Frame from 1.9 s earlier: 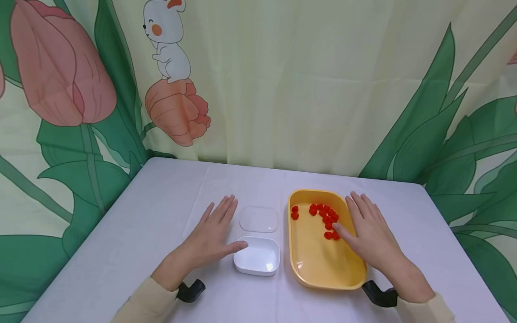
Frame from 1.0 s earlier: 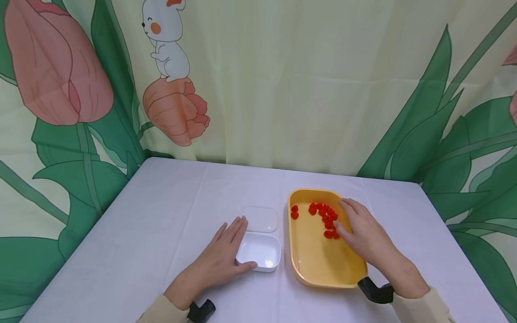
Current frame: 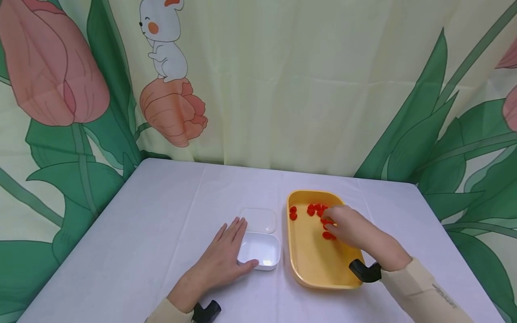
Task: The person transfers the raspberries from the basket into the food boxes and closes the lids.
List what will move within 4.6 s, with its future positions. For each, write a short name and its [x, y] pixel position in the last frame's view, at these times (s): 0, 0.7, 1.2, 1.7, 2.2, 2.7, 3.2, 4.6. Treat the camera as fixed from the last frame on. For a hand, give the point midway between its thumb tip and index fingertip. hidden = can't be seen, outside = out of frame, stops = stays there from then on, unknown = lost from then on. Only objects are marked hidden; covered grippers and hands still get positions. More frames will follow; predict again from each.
red raspberry: [326, 226] hidden hidden [323, 225] [323, 226] [323, 226] [321, 226] [300, 217]
right hand: [325, 229] [325, 234] [324, 231] [327, 233] [326, 231] [324, 229] [324, 232] [302, 214]

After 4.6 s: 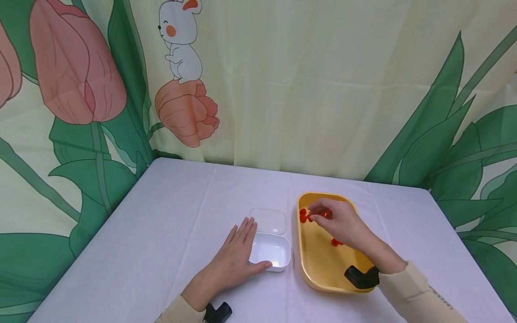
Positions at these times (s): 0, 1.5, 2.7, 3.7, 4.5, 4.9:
red raspberry: [311, 219] [266, 245] [254, 260] stops
right hand: [313, 216] [267, 246] [271, 244] [311, 218] [333, 226] [339, 230]

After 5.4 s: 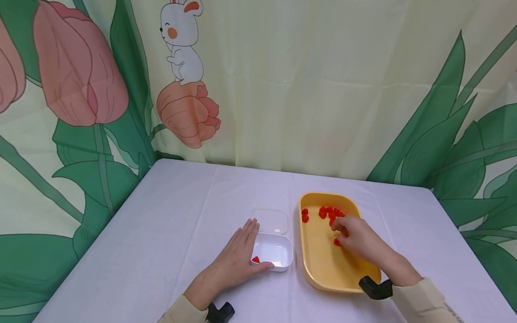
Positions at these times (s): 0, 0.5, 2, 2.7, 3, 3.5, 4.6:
red raspberry: [342, 238] [340, 236] [337, 237] [333, 238] [330, 239] [326, 234] [302, 227]
right hand: [339, 238] [340, 240] [337, 238] [335, 239] [332, 239] [328, 234] [304, 223]

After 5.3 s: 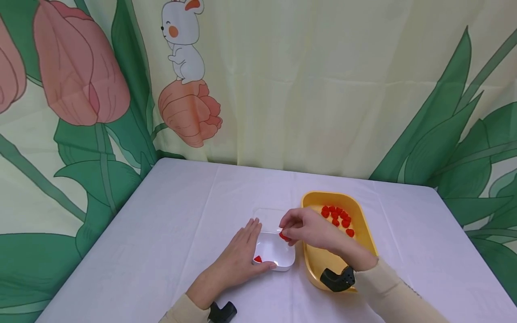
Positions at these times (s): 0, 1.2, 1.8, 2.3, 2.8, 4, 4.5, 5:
red raspberry: [284, 236] [267, 259] stops
right hand: [285, 233] [278, 243] [285, 237] [303, 226] [317, 225] [328, 237] [325, 241] [324, 243]

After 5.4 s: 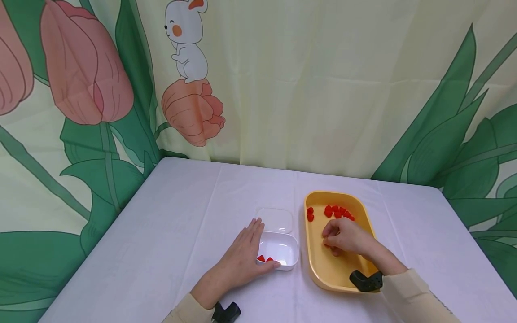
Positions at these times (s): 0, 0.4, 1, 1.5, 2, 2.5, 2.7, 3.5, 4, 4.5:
red raspberry: [326, 243] [326, 242] [323, 237] [321, 232] [315, 228] [307, 228] [301, 230] [287, 238] [283, 242] [277, 245]
right hand: [326, 243] [326, 241] [323, 236] [323, 230] [318, 226] [309, 227] [305, 229] [290, 235] [285, 240] [278, 244]

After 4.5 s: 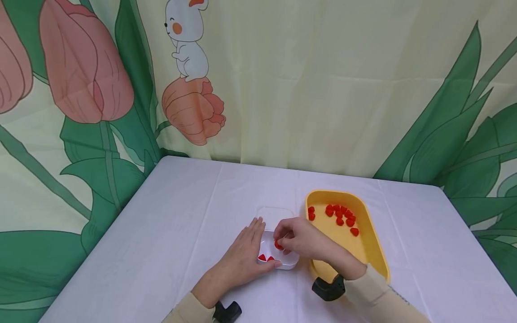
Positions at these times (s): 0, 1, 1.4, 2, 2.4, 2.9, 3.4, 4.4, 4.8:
red raspberry: [278, 244] [274, 243] [264, 248] stops
right hand: [279, 243] [277, 244] [285, 235] [310, 221] [324, 220] [336, 220] [343, 223] [349, 225] [346, 225]

